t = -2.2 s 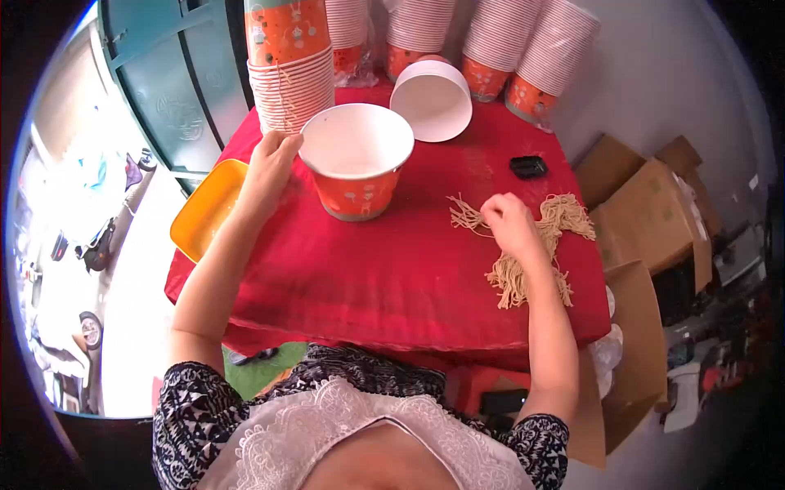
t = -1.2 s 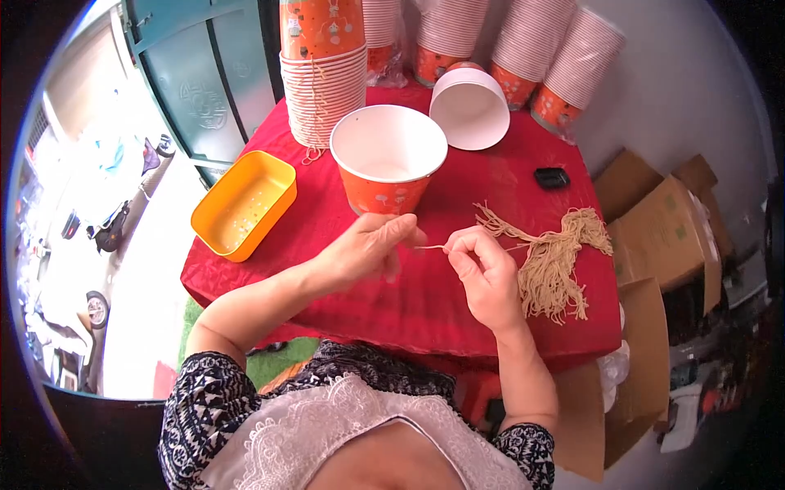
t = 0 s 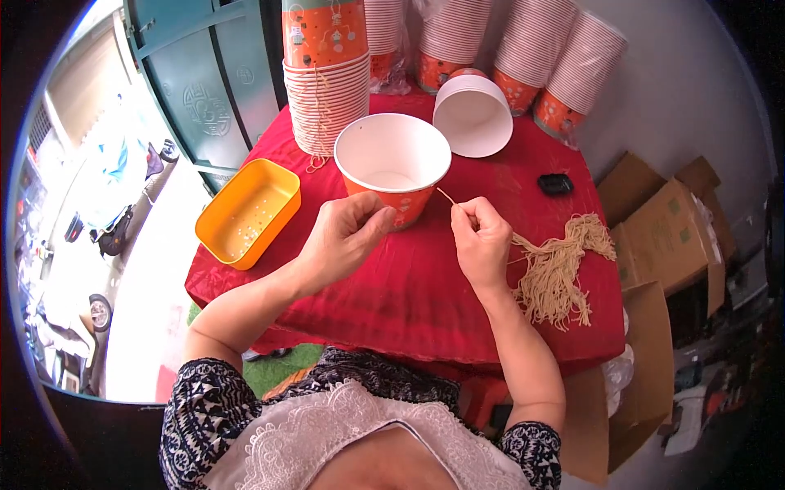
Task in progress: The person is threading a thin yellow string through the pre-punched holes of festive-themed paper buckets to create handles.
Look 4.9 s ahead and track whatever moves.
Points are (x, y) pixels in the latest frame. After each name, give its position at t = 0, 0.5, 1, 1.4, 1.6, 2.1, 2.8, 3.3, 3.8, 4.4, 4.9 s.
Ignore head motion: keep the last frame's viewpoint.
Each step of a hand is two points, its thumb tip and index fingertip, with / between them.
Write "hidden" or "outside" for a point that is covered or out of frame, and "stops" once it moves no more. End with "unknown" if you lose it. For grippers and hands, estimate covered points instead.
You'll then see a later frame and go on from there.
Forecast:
thin yellow string: (451, 201) (445, 199) (446, 198) (441, 198) (444, 198) (436, 216) (445, 199) (440, 195) (438, 193) (440, 188) (434, 195)
left hand: (389, 212)/(379, 230) (388, 213)/(376, 232) (396, 207)/(383, 230) (391, 159)/(383, 170) (402, 160)/(402, 151) (419, 217)/(422, 208) (414, 169)/(407, 170) (416, 167)/(424, 173) (416, 176)/(426, 177) (423, 185)/(429, 185) (425, 197)/(418, 194)
right hand: (457, 207)/(461, 222) (451, 203)/(456, 217) (452, 202)/(457, 217) (447, 203)/(451, 215) (451, 205)/(450, 209) (443, 218)/(441, 218) (451, 202)/(451, 209) (446, 196)/(445, 204) (444, 193)/(444, 202) (436, 187)/(436, 194) (435, 186)/(434, 210)

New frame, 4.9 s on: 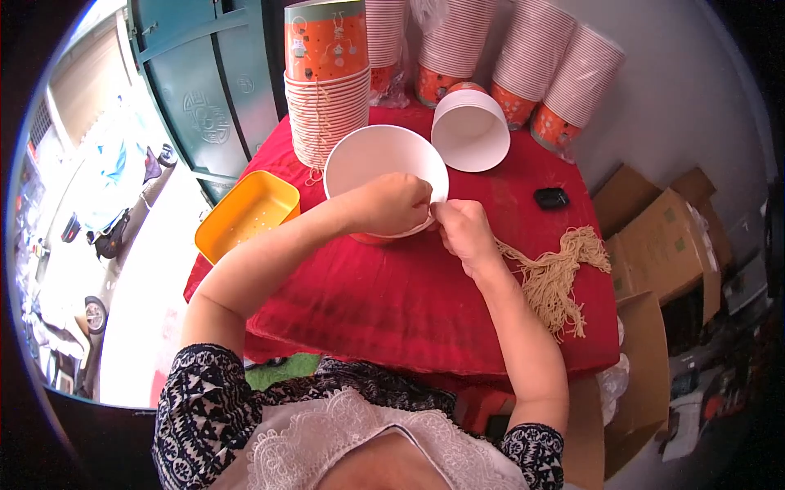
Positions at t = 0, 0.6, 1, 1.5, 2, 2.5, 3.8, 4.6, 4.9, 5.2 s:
thin yellow string: (432, 209) (414, 222) (420, 227) (414, 232) (426, 221) (404, 242) (401, 259) (414, 269) stops
left hand: (424, 212)/(417, 209) (409, 226)/(391, 227) (411, 227)/(408, 229) (409, 217)/(410, 227) (416, 235)/(414, 235) (415, 232)/(413, 230) (410, 228)/(409, 230) (406, 230)/(411, 222) (401, 228)/(402, 218) (403, 228)/(401, 219)
right hand: (433, 201)/(432, 225) (415, 214)/(414, 231) (420, 230)/(427, 237) (425, 238)/(427, 245) (432, 211)/(430, 219) (386, 296)/(395, 285) (417, 233)/(421, 234) (425, 220)/(422, 209) (423, 224)/(419, 207) (427, 221)/(416, 204)

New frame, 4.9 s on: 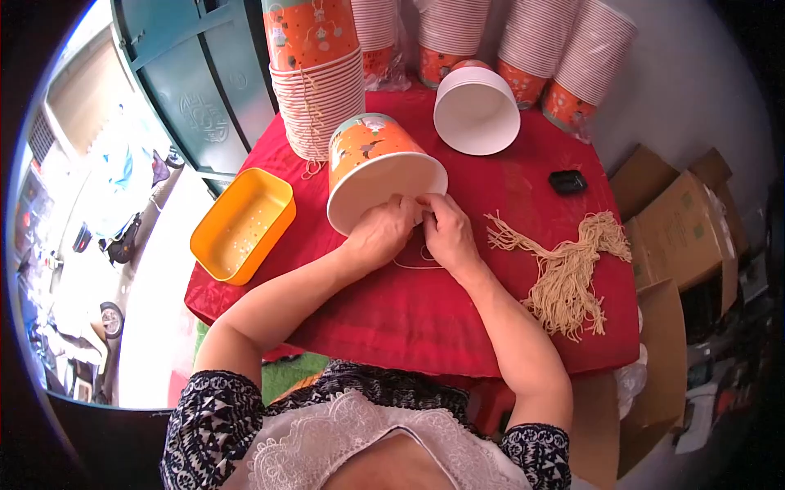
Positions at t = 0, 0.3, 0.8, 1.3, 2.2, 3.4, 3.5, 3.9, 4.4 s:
thin yellow string: (421, 265) (419, 264) (420, 264) (410, 257) (418, 243) (417, 252) (420, 251) (429, 242) (428, 251)
right hand: (428, 215)/(423, 196) (432, 211)/(420, 194) (425, 221)/(424, 213) (424, 234)/(425, 230) (431, 227)/(428, 225) (421, 224)/(429, 226) (430, 220)/(434, 223) (455, 202)/(455, 192) (430, 215)/(433, 209)

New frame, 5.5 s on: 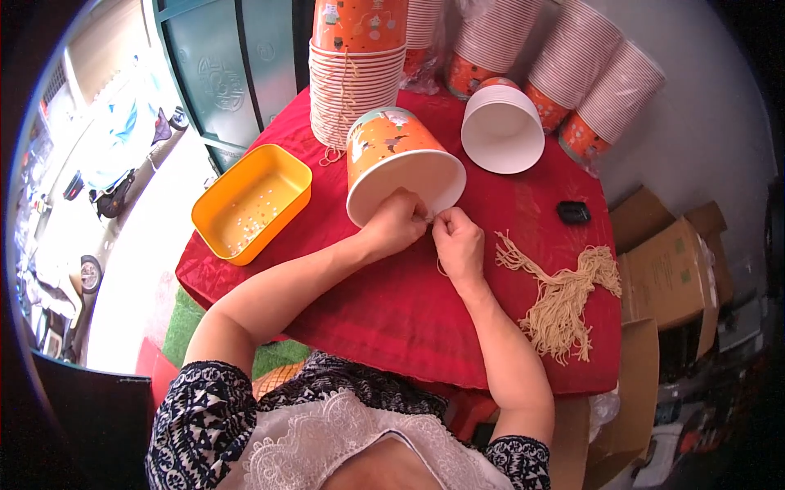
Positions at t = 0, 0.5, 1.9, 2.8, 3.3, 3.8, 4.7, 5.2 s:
orange festive paper bucket: (401, 165) (401, 166) (405, 165) (398, 164) (396, 165) (417, 158) (426, 144) (452, 147)
thin yellow string: (438, 262) (429, 223) (439, 263) (434, 237) (436, 233) (445, 254) (422, 233) (445, 249)
left hand: (422, 220)/(419, 216) (420, 223)/(419, 220) (419, 223)/(421, 221) (418, 217)/(409, 215) (413, 214)/(406, 213) (422, 230)/(417, 229) (415, 198)/(420, 201) (431, 217)/(437, 214)
right hand: (438, 220)/(440, 222) (433, 221)/(436, 217) (433, 220)/(429, 220) (442, 231)/(438, 227) (443, 225)/(441, 229) (455, 198)/(445, 218) (441, 215)/(441, 202) (471, 208)/(453, 219)

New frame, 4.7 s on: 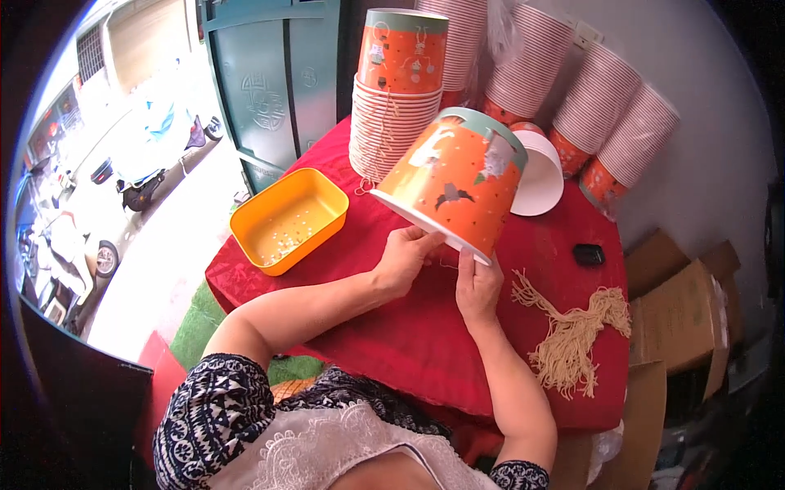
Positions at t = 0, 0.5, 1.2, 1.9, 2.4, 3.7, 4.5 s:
orange festive paper bucket: (455, 183) (478, 187) (455, 212) (402, 230) (444, 236) (432, 260) (432, 260)
thin yellow string: (445, 265) (465, 282) (473, 286) (482, 268) (555, 296) (489, 311) (453, 294)
left hand: (442, 232)/(446, 235) (455, 250)/(460, 248) (391, 228)/(399, 176) (401, 280)/(406, 165) (452, 292)/(381, 203) (428, 346)/(421, 345) (359, 258)/(393, 244)
right hand: (464, 249)/(465, 237) (492, 244)/(475, 254) (495, 243)/(485, 259) (485, 281)/(485, 283) (601, 369)/(569, 365) (516, 341)/(504, 329) (485, 346)/(487, 340)

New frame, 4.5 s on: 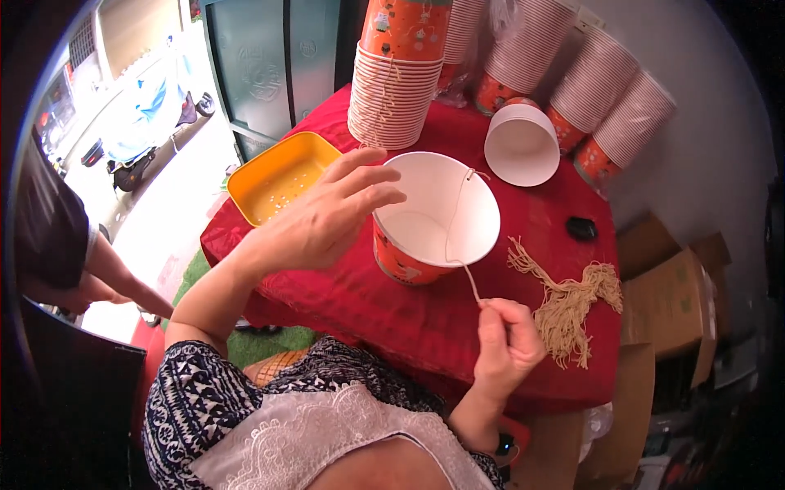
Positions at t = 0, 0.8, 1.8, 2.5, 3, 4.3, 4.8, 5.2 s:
orange festive paper bucket: (433, 218) (457, 236) stops
thin yellow string: (451, 255) (468, 255) (497, 264) stops
left hand: (358, 217)/(393, 203) (445, 293)/(453, 283) (464, 276)/(468, 275) (469, 286)/(471, 286) (467, 271)/(464, 272) (471, 264)/(481, 268) (466, 279)/(471, 281) (468, 288)/(464, 286)

